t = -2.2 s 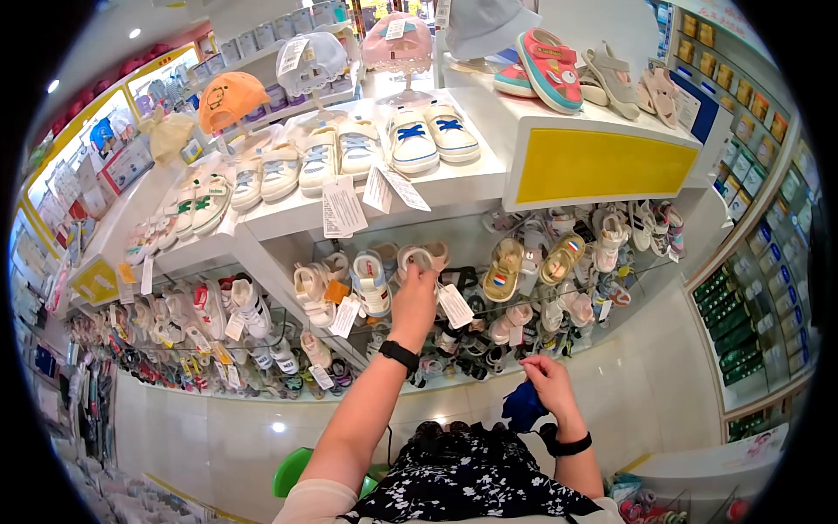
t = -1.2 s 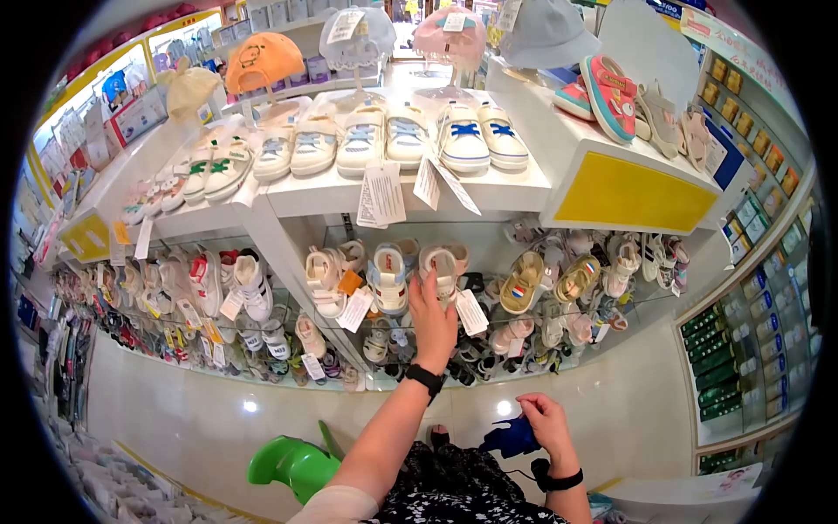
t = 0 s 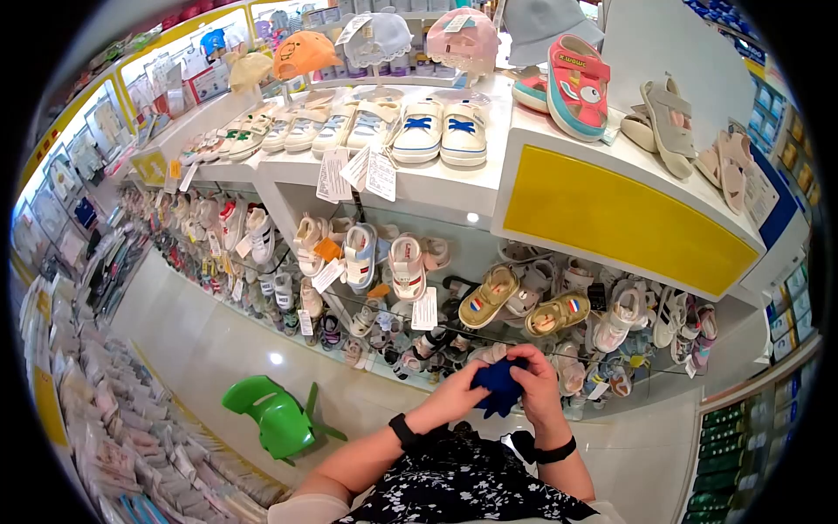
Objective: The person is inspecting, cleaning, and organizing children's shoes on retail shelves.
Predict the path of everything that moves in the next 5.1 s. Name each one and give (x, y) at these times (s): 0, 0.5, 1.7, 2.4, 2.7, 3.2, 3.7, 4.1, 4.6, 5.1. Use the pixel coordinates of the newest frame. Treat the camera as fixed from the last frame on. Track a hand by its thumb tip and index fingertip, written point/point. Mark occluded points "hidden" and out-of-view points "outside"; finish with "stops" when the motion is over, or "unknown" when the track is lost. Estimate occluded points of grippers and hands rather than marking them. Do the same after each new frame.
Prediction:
dark blue cleaning cloth: (498, 386) (530, 390) (570, 400) (466, 360) (509, 363) (492, 369) (501, 369) (489, 363) (476, 367) (497, 330)
tan shoe with striped patch: (558, 313) (558, 313) (494, 362) (441, 368) (439, 379) (440, 380) (427, 381) (439, 387) (423, 376) (445, 350)
left hand: (489, 390)/(488, 371) (517, 358)/(520, 341) (503, 336)/(532, 342) (462, 354)/(466, 342) (433, 362)/(453, 355) (442, 364)/(463, 361) (428, 362)/(447, 360) (442, 369)/(460, 361) (428, 360)/(444, 361) (460, 340)/(446, 338)
right hand: (511, 371)/(509, 348) (560, 377)/(553, 368) (598, 393)/(593, 379) (464, 357)/(479, 341) (535, 336)/(510, 331) (484, 371)/(494, 355) (521, 349)/(499, 338) (490, 347)/(485, 341) (476, 360)/(477, 344) (492, 319)/(509, 285)

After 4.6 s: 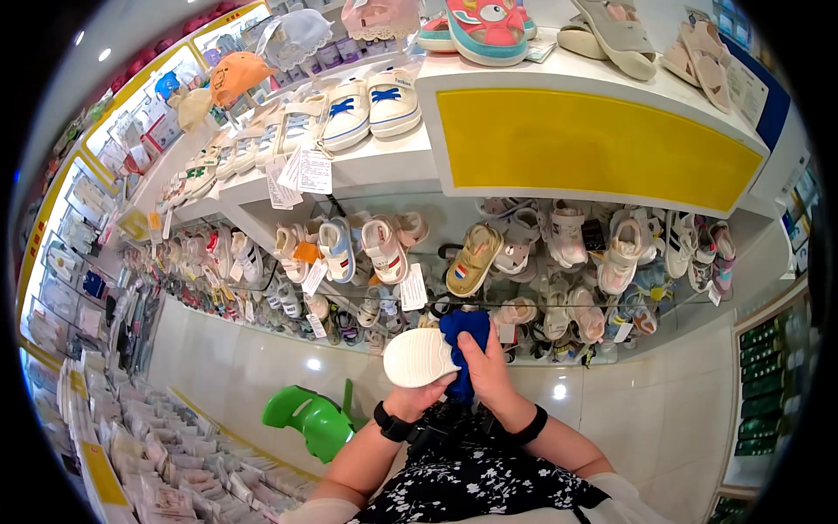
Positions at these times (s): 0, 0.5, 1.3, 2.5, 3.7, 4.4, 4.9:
dark blue cleaning cloth: (463, 341) (482, 295) (566, 327) (467, 286) (546, 334) (638, 299) (690, 299)
tan shoe with striped patch: (423, 356) (437, 326) (459, 240) (455, 228) stops
tan shoe with striped patch: (474, 259) (471, 255) (551, 289) (450, 263) (442, 252) stops
white and pink sneaker with black and yellow tags: (621, 254) (621, 254) (621, 254) (621, 254) (621, 254) (635, 255) (690, 242)
left hand: (415, 342)/(431, 340) (438, 316)/(425, 317) (453, 234)/(455, 227) (430, 322)/(427, 315) (462, 321)/(461, 311) (530, 282)/(528, 273) (532, 216)/(516, 193)
right hand: (460, 334)/(462, 315) (473, 285)/(485, 245) (563, 323)/(571, 302) (468, 287)/(462, 267) (580, 284)/(578, 283) (644, 268)/(653, 252) (697, 255)/(705, 244)

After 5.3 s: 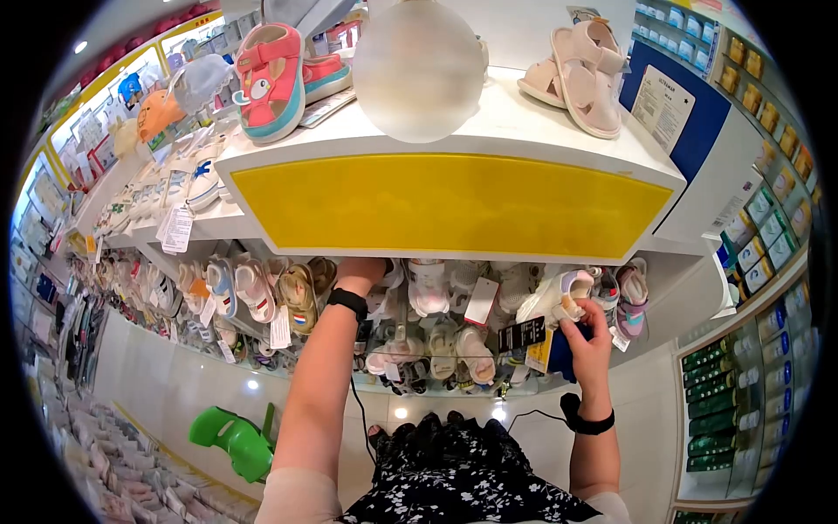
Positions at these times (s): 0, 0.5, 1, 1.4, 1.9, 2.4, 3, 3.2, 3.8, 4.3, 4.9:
dark blue cleaning cloth: (564, 351) (552, 339) (538, 342) (389, 312) (376, 332) (408, 369) (443, 363) (507, 355) (504, 356) (552, 370) (409, 404)
white and pink sneaker with black and yellow tags: (555, 296) (572, 277) (521, 286) stops
grey-white sandal with cartoon tag: hidden (387, 326) (364, 414) (322, 423) (297, 438) (303, 425) (340, 419) (350, 418) (382, 409) (363, 369) (346, 390)
grey-white sandal with round tag: (386, 305) (399, 315) (362, 359) (322, 370) (300, 394) (314, 383) (354, 377) (365, 374) (399, 364) (364, 322) (342, 347)
left hand: (376, 254)/(374, 245) (379, 310)/(372, 298) (360, 399)/(350, 379) (319, 412)/(310, 390) (294, 427)/(288, 408) (303, 418)/(298, 397) (340, 411)/(336, 390) (350, 411)/(346, 387) (380, 400)/(383, 377) (354, 360)/(351, 338) (334, 383)/(343, 368)
right hand: (562, 324)/(574, 304) (570, 281)/(579, 272) (556, 297)/(552, 291) (373, 266)/(375, 251) (348, 293)/(353, 267) (438, 372)/(422, 348) (481, 367)/(469, 347) (544, 364)/(540, 336) (522, 357)/(521, 332) (540, 361)/(546, 335) (422, 389)/(418, 376)

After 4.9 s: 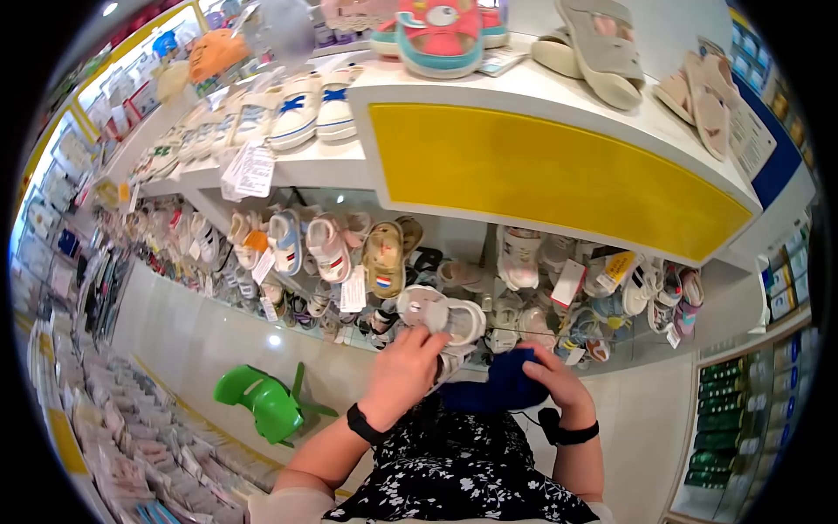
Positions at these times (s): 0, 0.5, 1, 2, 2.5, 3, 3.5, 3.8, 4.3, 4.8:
dark blue cleaning cloth: (504, 380) (484, 364) (504, 329) (479, 385) (519, 385) (515, 352) (474, 331) (464, 324) (449, 368) (349, 336)
grey-white sandal with cartoon tag: (445, 363) (437, 370) (401, 383) (475, 319) (505, 342) (489, 306) (437, 278) (430, 277) (422, 275) (422, 275)
grey-white sandal with round tag: (445, 317) (432, 320) (438, 266) (438, 251) (448, 243) (454, 243) hidden hidden hidden hidden
left hand: (431, 356)/(446, 339) (420, 372)/(441, 335) (390, 381)/(400, 361) (462, 309)/(458, 282) (455, 271)/(440, 234) (432, 285)/(422, 257) (359, 326)/(358, 313) (337, 294)/(315, 272) (305, 259)/(305, 240) (321, 254)/(316, 233)
right hand: (521, 365)/(514, 351) (478, 325)/(472, 303) (462, 235)/(461, 220) (466, 350)/(473, 336) (514, 370)/(522, 360) (505, 329)/(507, 317) (457, 289)/(457, 275) (457, 295)/(452, 258) (450, 340)/(450, 320) (341, 302)/(341, 264)

